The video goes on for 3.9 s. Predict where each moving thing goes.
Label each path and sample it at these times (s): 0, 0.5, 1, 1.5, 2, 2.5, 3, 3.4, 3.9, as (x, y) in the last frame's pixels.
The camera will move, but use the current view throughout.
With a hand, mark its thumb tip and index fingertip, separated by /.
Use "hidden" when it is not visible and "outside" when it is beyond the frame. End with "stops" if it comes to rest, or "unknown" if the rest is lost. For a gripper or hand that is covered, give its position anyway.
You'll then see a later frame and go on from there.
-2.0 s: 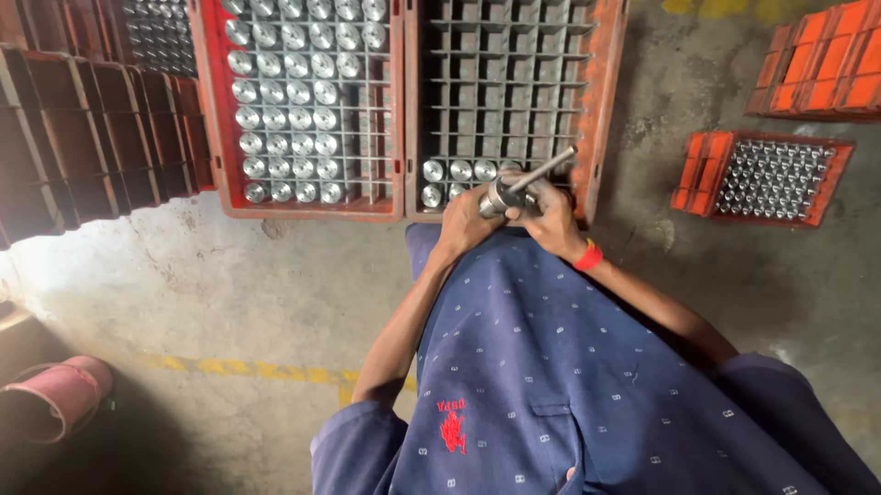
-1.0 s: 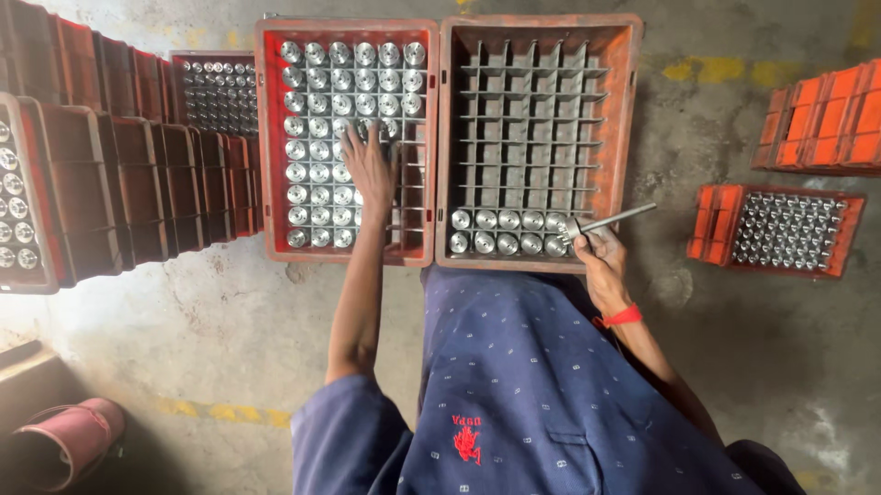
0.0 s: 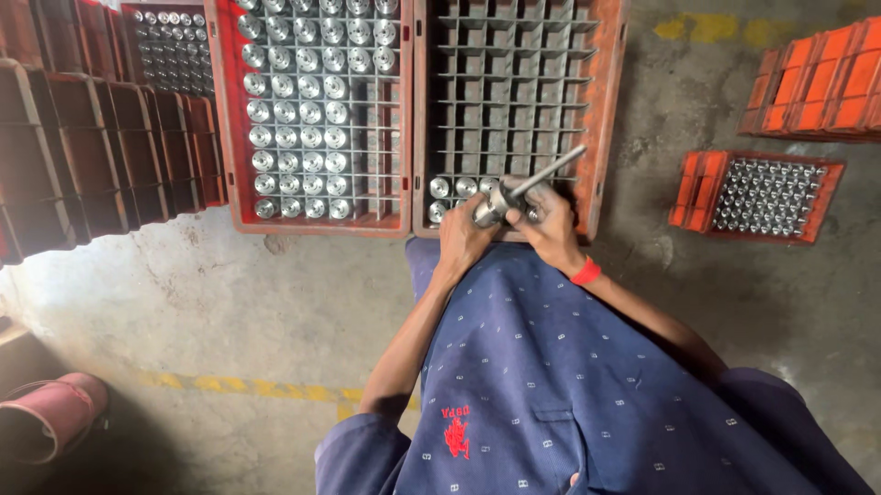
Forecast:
long-handled metal pin gauge: (531, 182) (641, 165) (630, 200) (576, 210) (522, 170) (525, 174) (566, 183) (564, 194) (535, 174)
silver metal cylinder: (487, 212) (550, 205) (552, 200) (555, 193) stops
silver metal cylinder: (385, 59) (385, 59) (385, 59) (384, 69) (453, 195) (472, 213) (419, 165) stops
silver metal cylinder: (361, 60) (361, 60) (361, 60) (361, 60) (361, 60) (361, 60) (361, 60) (362, 59) (423, 156)
left hand: (500, 225)/(489, 200) (551, 220)/(547, 188) (459, 152)/(462, 133) (401, 77)/(377, 42) (467, 201)/(457, 184) (491, 227)/(476, 202) (406, 158)/(410, 139) (385, 53)/(351, 28) (446, 158)/(434, 152)
right hand: (507, 214)/(509, 181) (611, 181)/(615, 163) (601, 214)/(605, 196) (547, 220)/(551, 203) (498, 198)/(502, 171) (506, 197)/(504, 176) (537, 195)/(544, 177) (537, 207)/(542, 186) (504, 201)/(505, 178)

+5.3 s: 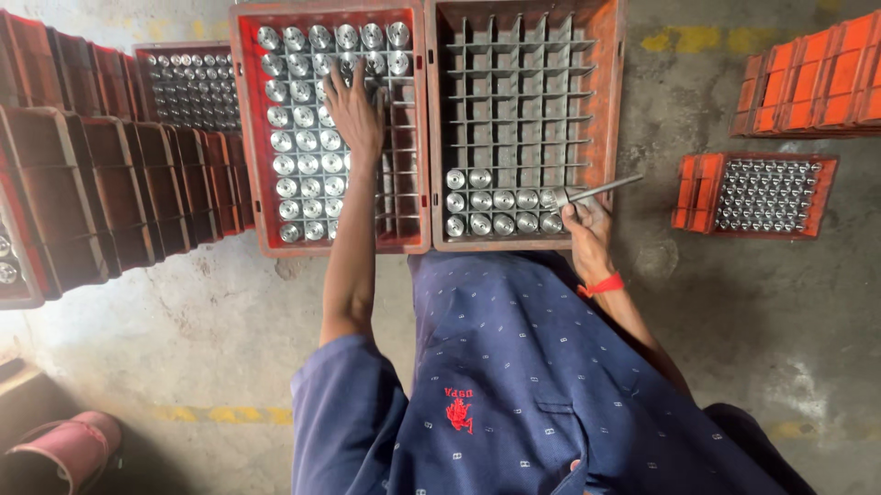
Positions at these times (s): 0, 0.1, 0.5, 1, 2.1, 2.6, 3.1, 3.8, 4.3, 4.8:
long-handled metal pin gauge: (592, 193) (587, 197) (586, 207) (530, 186) (576, 195) (562, 215) (520, 190) (607, 159) (594, 199) (581, 220)
silver metal cylinder: (374, 65) (373, 62) (352, 71) (491, 215) (494, 176) stops
silver metal cylinder: (399, 63) (399, 63) (399, 63) (399, 63) (399, 63) (370, 89) (478, 222) (513, 186) (520, 172) (520, 172)
silver metal cylinder: (398, 33) (398, 33) (398, 33) (398, 33) (398, 33) (398, 33) (398, 33) (398, 33) (398, 33) (383, 44)
left hand: (391, 77)/(362, 46) (392, 61)/(362, 26) (362, 88)/(339, 62) (501, 231)/(493, 208) (389, 90)/(373, 71) (390, 93)/(363, 74) (490, 227)/(480, 217) (502, 210)/(514, 172) (390, 92)/(386, 65) (406, 42)/(374, 17)
right hand: (559, 202)/(562, 188) (558, 206)/(563, 189) (562, 221)/(566, 202) (510, 214)/(509, 186) (549, 203)/(551, 189) (537, 225)/(540, 208) (501, 217)/(499, 193) (581, 179)/(583, 158) (569, 206)/(572, 195) (558, 229)/(563, 211)

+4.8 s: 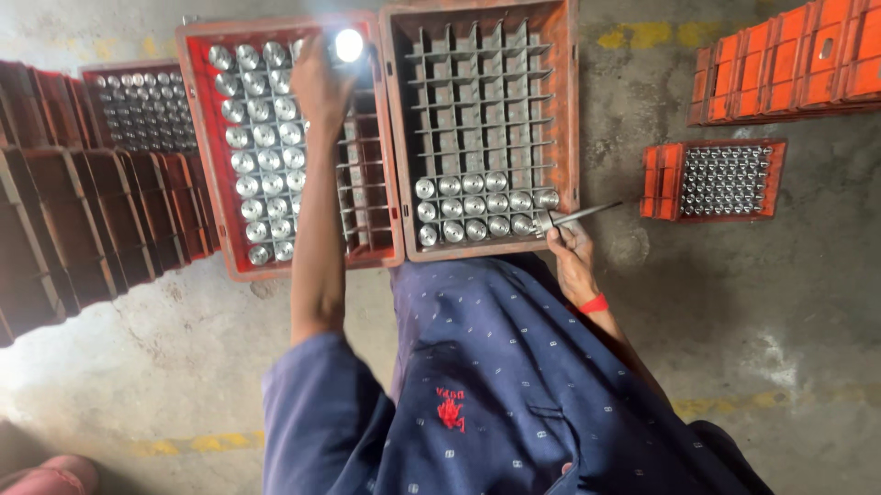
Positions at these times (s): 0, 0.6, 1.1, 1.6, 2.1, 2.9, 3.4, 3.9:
long-handled metal pin gauge: (570, 217) (541, 179) (589, 180) (650, 162) (626, 175) (536, 167) (538, 189) (607, 167)
silver metal cylinder: (347, 45) (491, 217) (550, 219) (534, 155) stops
silver metal cylinder: hidden hidden hidden hidden (350, 61) (372, 122) (498, 222) (555, 206)
left hand: (371, 42)/(335, 17) (499, 224)/(487, 209) (570, 232)/(547, 213) (521, 198)/(531, 166) (371, 55)/(345, 31) (411, 117)/(398, 124) (509, 229)/(498, 207) (573, 221)/(551, 197)
right hand: (547, 228)/(550, 208) (521, 209)/(518, 184) (581, 211)/(572, 186) (630, 184)/(629, 166) (605, 196)/(602, 175) (512, 194)/(512, 172) (521, 224)/(513, 186) (590, 190)/(586, 169)

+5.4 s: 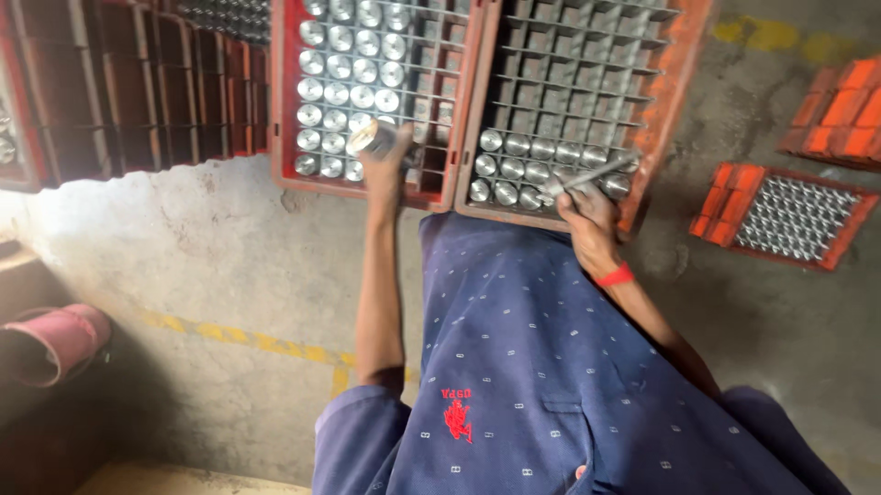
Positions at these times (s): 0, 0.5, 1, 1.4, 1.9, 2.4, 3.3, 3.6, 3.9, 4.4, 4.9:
long-handled metal pin gauge: (582, 177) (610, 185) (694, 165) (651, 180) (602, 181) (590, 164) (651, 174) (629, 183) (607, 180) (602, 167) (648, 171)
silver metal cylinder: (369, 139) (554, 204) (515, 135) (498, 110) stops
silver metal cylinder: (379, 158) (379, 158) (379, 158) (379, 158) (354, 156) (521, 194) (526, 114) stops
silver metal cylinder: (383, 131) (383, 131) (383, 131) (383, 131) (383, 131) (383, 131) (383, 131) (383, 131) (381, 129) (527, 197) (570, 206)
left hand: (403, 130)/(393, 129) (563, 218)/(561, 194) (518, 155)/(513, 113) (437, 162)/(431, 132) (371, 163)/(347, 139) (534, 204)/(528, 186) (487, 154)/(505, 124) (396, 135)/(377, 109) (392, 141)/(370, 118) (542, 203)/(536, 185) (590, 224)/(567, 192)
right hand: (559, 201)/(560, 174) (582, 211)/(588, 179) (664, 175)/(668, 162) (620, 190)/(629, 173) (572, 199)/(576, 178) (560, 192)/(561, 167) (620, 192)/(633, 168) (597, 200)/(607, 176) (578, 202)/(584, 181) (571, 194)/(572, 170) (626, 193)/(627, 168)

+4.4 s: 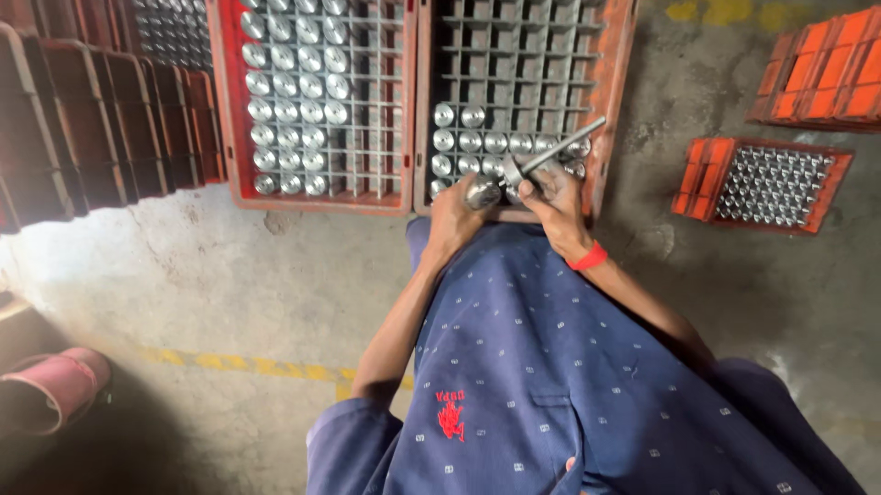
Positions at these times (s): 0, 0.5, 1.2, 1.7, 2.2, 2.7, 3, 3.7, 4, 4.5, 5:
long-handled metal pin gauge: (544, 157) (592, 156) (595, 167) (543, 159) (512, 140) (539, 149) (633, 121) (587, 144) (567, 155) (528, 136) (598, 130)
silver metal cylinder: (482, 194) (528, 198) (498, 110) stops
silver metal cylinder: (336, 113) (336, 113) (336, 113) (333, 108) (428, 158) (500, 184) (521, 124) (526, 111) stops
silver metal cylinder: (337, 87) (337, 87) (337, 87) (337, 87) (337, 87) (337, 87) (337, 87) (337, 78) (297, 87) (476, 171) (516, 163)
left hand: (494, 198)/(487, 181) (544, 213)/(520, 185) (458, 130)/(455, 116) (346, 111)/(317, 94) (447, 161)/(435, 153) (517, 200)/(510, 174) (518, 141)/(516, 99) (349, 71)/(322, 54) (317, 90)/(289, 69) (482, 185)/(471, 162) (536, 180)/(515, 147)
right hand: (517, 186)/(518, 163) (573, 180)/(572, 156) (567, 186)/(570, 167) (516, 177)/(520, 159) (487, 170)/(490, 146) (520, 179)/(518, 154) (601, 133)/(603, 121) (553, 161)/(564, 137) (534, 174)/(540, 149) (502, 164)/(505, 140) (573, 145)/(573, 130)

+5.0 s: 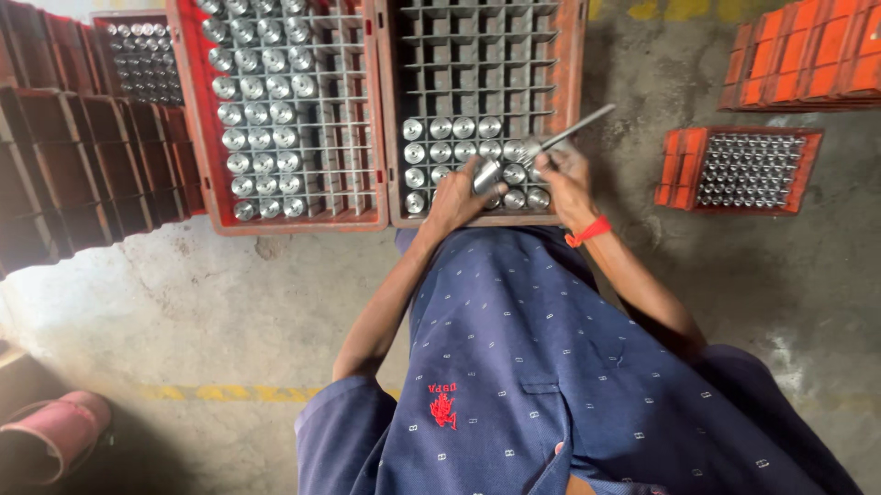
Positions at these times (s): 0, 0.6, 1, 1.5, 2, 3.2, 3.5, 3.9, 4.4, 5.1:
long-handled metal pin gauge: (559, 138) (582, 156) (545, 158) (509, 155) (507, 168) (555, 166) (539, 171) (496, 146) (503, 165) (576, 140)
silver metal cylinder: (486, 175) (515, 123) stops
silver metal cylinder: (303, 85) (303, 85) (303, 80) (359, 139) (478, 197) (545, 120) stops
silver metal cylinder: (300, 59) (300, 59) (300, 59) (300, 59) (300, 59) (302, 54) (280, 60) (435, 176) (474, 200) (412, 100)
left hand: (505, 189)/(484, 159) (401, 120)/(401, 107) (322, 78)/(287, 60) (389, 137)/(388, 139) (494, 211)/(483, 186) (317, 53)/(279, 23) (304, 60)/(264, 37) (442, 181)/(434, 166) (489, 218)/(482, 194) (408, 119)/(417, 81)
right hand: (537, 154)/(536, 139) (555, 171)/(562, 148) (515, 175)/(519, 156) (483, 184)/(484, 159) (490, 200)/(488, 172) (525, 177)/(528, 158) (511, 183)/(515, 163) (475, 177)/(478, 153) (491, 198)/(485, 173) (550, 157)/(553, 140)

